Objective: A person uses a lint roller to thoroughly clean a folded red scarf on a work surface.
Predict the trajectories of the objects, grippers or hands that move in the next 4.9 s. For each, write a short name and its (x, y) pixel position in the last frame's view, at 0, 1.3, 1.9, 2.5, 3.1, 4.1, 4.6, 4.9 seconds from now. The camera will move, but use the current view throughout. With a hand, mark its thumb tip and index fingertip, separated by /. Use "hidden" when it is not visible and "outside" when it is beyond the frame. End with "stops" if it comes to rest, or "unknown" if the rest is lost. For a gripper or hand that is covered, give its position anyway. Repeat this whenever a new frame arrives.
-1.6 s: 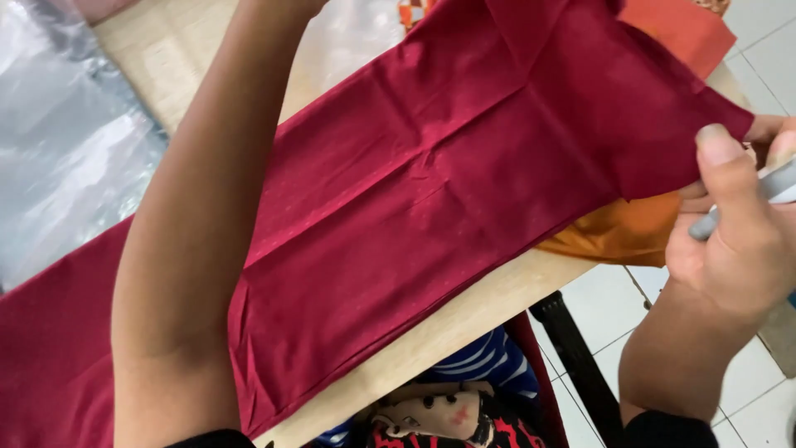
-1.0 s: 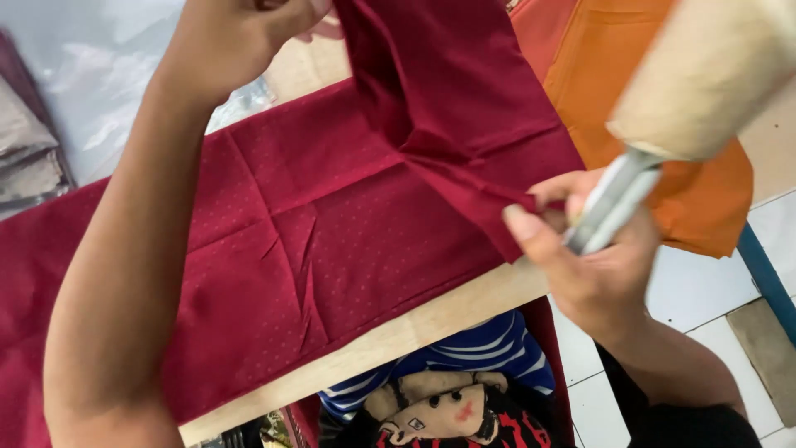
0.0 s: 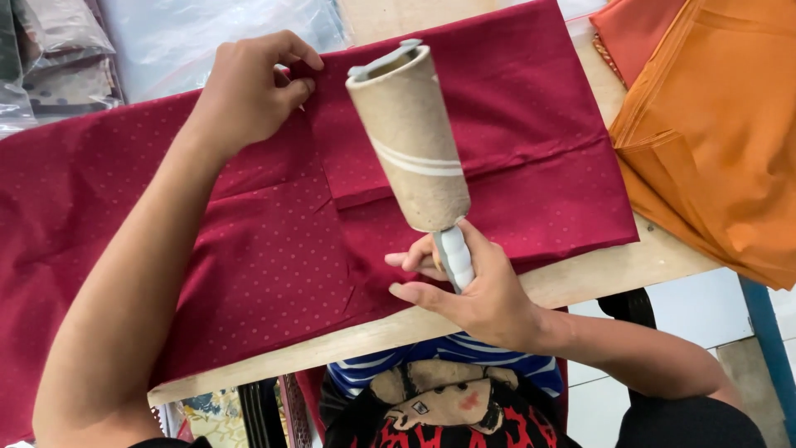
red dotted scarf: (317, 199) (353, 182) stops
lint roller: (420, 168) (575, 246) (569, 254) (670, 172) (594, 201) (622, 207) (618, 22) (596, 73)
left hand: (304, 85)/(317, 70) (428, 294)/(441, 197) (495, 273)/(479, 243) (497, 297)/(522, 256) (485, 238)/(481, 146) (477, 283)/(493, 167) (480, 276)/(520, 229) (482, 268)/(521, 222)
right hand: (404, 287)/(419, 260) (616, 298)/(635, 313) (610, 313)/(636, 313) (681, 236)/(718, 268) (639, 236)/(664, 243) (695, 172)/(700, 208) (700, 1)/(713, 60) (672, 32)/(673, 80)

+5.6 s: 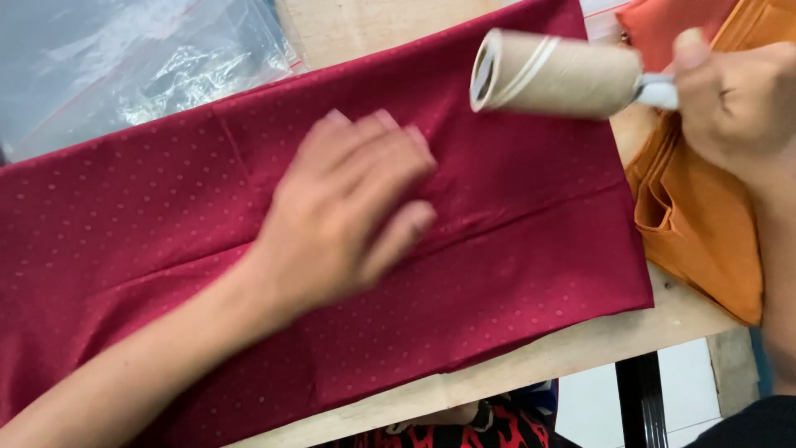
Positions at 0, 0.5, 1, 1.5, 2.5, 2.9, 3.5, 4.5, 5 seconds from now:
lint roller: (585, 81) (636, 19) (594, 169) (599, 166) (561, 22) (474, 80) (386, 90) (417, 126) (418, 333)
left hand: (430, 215)/(427, 163) (400, 186)/(368, 89) (400, 184)/(367, 88) (401, 183)/(369, 86) (462, 399)/(514, 340) (466, 387)/(515, 341) (465, 388)/(517, 339) (101, 182)/(194, 173) unknown
right hand: (687, 41)/(670, 87) (707, 12)/(707, 81) (657, 132)/(653, 153) (661, 122)/(656, 145) (652, 0)/(659, 62) (550, 30)/(603, 80) (459, 39)/(517, 84) (477, 180)/(512, 181) (479, 346)/(507, 315)

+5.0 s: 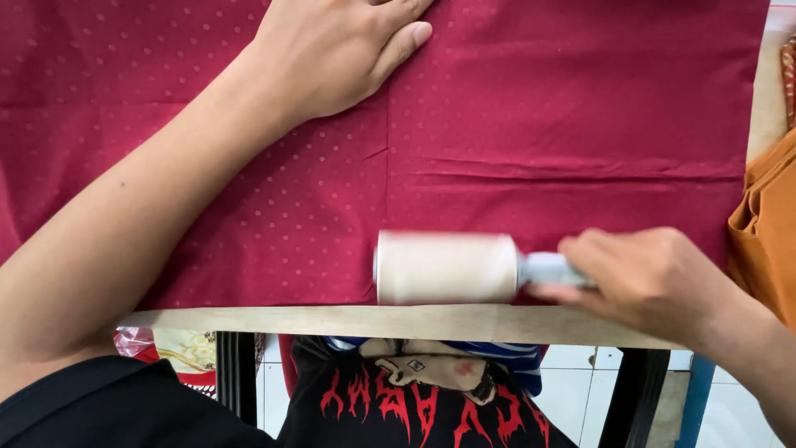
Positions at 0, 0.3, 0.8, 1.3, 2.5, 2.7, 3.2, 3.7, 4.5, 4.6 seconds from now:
lint roller: (479, 268) (545, 176) (536, 243) (568, 291) (649, 140) (665, 15) outside outside (626, 80) (648, 4)
right hand: (542, 295)/(582, 272) (606, 232)/(635, 215) (613, 297)/(616, 256) (641, 325)/(647, 288) (717, 166)/(725, 145) (713, 52)/(743, 35) (714, 29)/(739, 23) outside/(775, 35) (685, 103)/(696, 76) (694, 40)/(724, 32)

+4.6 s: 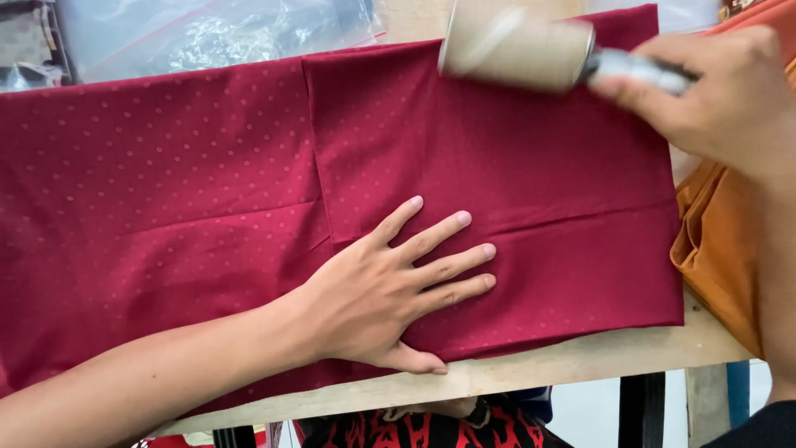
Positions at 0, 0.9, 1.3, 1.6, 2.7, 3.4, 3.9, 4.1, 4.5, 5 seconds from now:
lint roller: (553, 56) (494, 107) (512, 142) (516, 46) (632, 253) (641, 275) (644, 261) (623, 261) (652, 271) (687, 272)
left hand: (445, 374)/(497, 278) (444, 374)/(495, 279) (446, 374)/(495, 278) (445, 373)/(496, 278) (432, 297)/(451, 189) (430, 313)/(451, 189) (444, 360)/(486, 238) (443, 365)/(485, 260) (442, 373)/(480, 248) (439, 380)/(481, 254)
right hand: (601, 82)/(628, 70) (544, 127)/(571, 103) (569, 154)/(580, 131) (569, 80)/(595, 76) (699, 275)/(715, 291) (691, 320)/(708, 321) (705, 294)/(705, 280) (679, 305)/(681, 287) (716, 312)/(708, 296) (754, 315)/(735, 298)

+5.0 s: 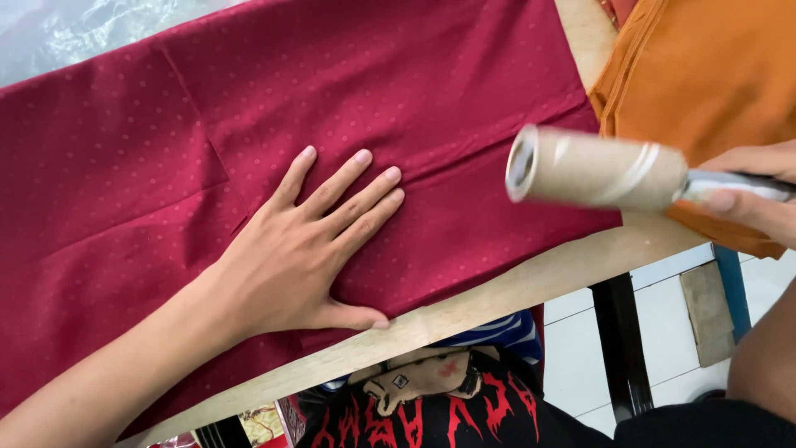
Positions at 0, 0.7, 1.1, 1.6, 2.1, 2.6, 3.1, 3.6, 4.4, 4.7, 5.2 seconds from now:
lint roller: (634, 174) (618, 170) (598, 209) (594, 233) (654, 130) (655, 24) outside (449, 39) outside (324, 59) (369, 106)
left hand: (391, 329)/(404, 194) (532, 106)/(557, 35) (527, 208)/(567, 54) (526, 210)/(564, 51) (539, 264)/(558, 186) (509, 302)/(560, 231) (507, 302)/(560, 231) (505, 300)/(557, 232) (512, 298)/(563, 228) stops
right hand: (701, 199)/(685, 189) (651, 243)/(673, 268) (640, 280)/(664, 293) (640, 302)/(658, 310) (708, 206)/(730, 263) (684, 73)/(712, 129) (600, 38)/(646, 75) (512, 93)/(551, 92) outside (382, 55)/(411, 36) (419, 75)/(420, 77)

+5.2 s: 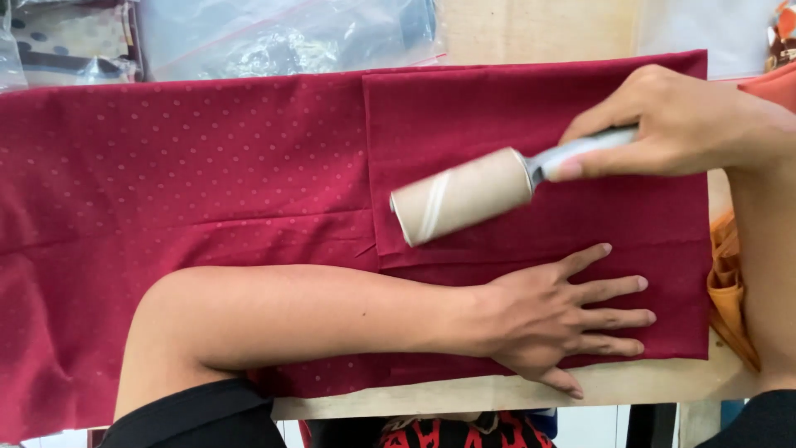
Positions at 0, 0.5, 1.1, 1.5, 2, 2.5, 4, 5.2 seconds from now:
lint roller: (500, 182) (512, 166) (512, 130) (490, 46) (481, 84) (489, 122) (498, 110) (497, 37)
left hand: (581, 401)/(647, 349) (582, 399)/(648, 349) (581, 402)/(647, 351) (580, 401)/(648, 348) (582, 400)/(650, 349) (499, 262)/(468, 258) (421, 281)/(441, 226) (421, 280)/(441, 229)
right hand: (564, 176)/(556, 171) (587, 162)/(574, 149) (593, 129)/(585, 125) (548, 68)/(577, 75) (541, 94)/(542, 79) (552, 119)/(562, 132) (565, 113)/(570, 110) (558, 62)/(575, 62)

